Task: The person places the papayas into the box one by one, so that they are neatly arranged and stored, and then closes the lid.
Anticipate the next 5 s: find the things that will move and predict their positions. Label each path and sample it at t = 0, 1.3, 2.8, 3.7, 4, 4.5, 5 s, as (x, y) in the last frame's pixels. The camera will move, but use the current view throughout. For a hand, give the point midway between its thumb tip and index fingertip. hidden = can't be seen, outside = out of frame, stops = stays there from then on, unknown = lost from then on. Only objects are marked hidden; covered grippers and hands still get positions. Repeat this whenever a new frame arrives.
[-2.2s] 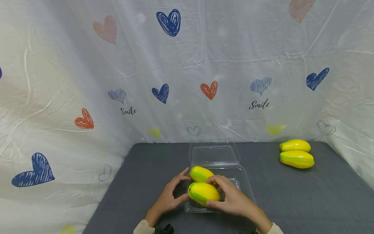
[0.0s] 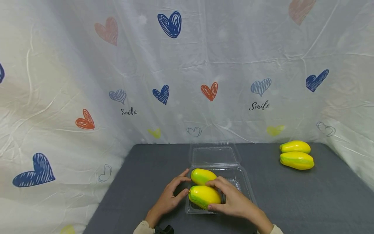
right hand: (205, 197) (214, 188) (237, 174) (258, 170) (259, 170) (264, 170) (268, 169)

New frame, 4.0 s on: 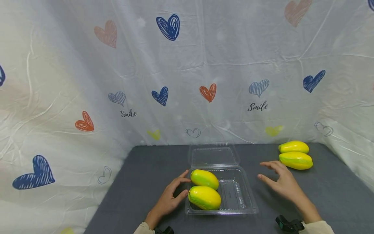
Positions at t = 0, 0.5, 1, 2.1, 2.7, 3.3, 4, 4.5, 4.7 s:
right hand: (258, 171) (263, 170) (267, 169) (275, 168) (281, 166) (283, 166) (287, 164) (289, 162) (290, 161)

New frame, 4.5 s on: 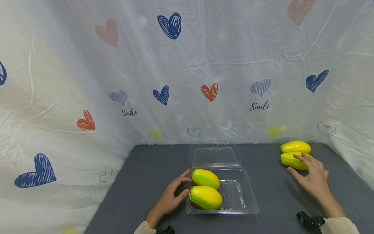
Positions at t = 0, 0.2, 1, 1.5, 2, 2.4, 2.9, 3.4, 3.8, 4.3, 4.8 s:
yellow-green papaya: (297, 161) (297, 161) (298, 161) (298, 162) (298, 163) (298, 163) (297, 164) (298, 164) (294, 163) (287, 163) (280, 161)
right hand: (291, 163) (291, 161) (295, 160) (300, 161) (299, 162) (297, 161) (296, 162) (297, 163) (295, 162) (287, 162) (280, 161)

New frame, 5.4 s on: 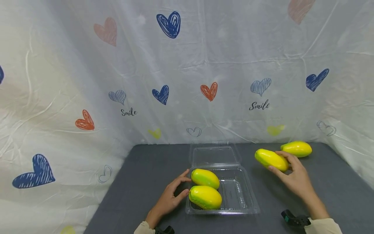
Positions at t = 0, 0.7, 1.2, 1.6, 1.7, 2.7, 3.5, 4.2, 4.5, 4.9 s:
yellow-green papaya: (272, 160) (258, 163) (252, 164) (250, 164) (249, 164) (240, 169) (232, 174) stops
right hand: (271, 160) (258, 163) (252, 165) (250, 165) (249, 165) (241, 169) (233, 175) (230, 177) stops

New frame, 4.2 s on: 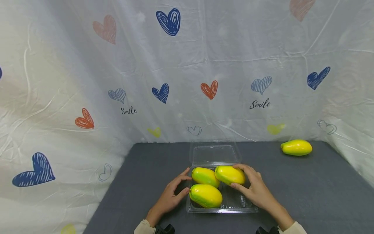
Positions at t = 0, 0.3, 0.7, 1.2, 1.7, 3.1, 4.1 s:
right hand: (230, 176) (229, 176) (229, 175) (229, 176) (229, 176) (233, 172) (244, 165)

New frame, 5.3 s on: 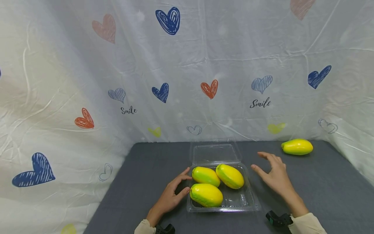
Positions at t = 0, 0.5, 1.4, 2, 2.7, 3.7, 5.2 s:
right hand: (254, 160) (257, 160) (264, 158) (269, 158) (272, 157) (277, 156) (289, 154)

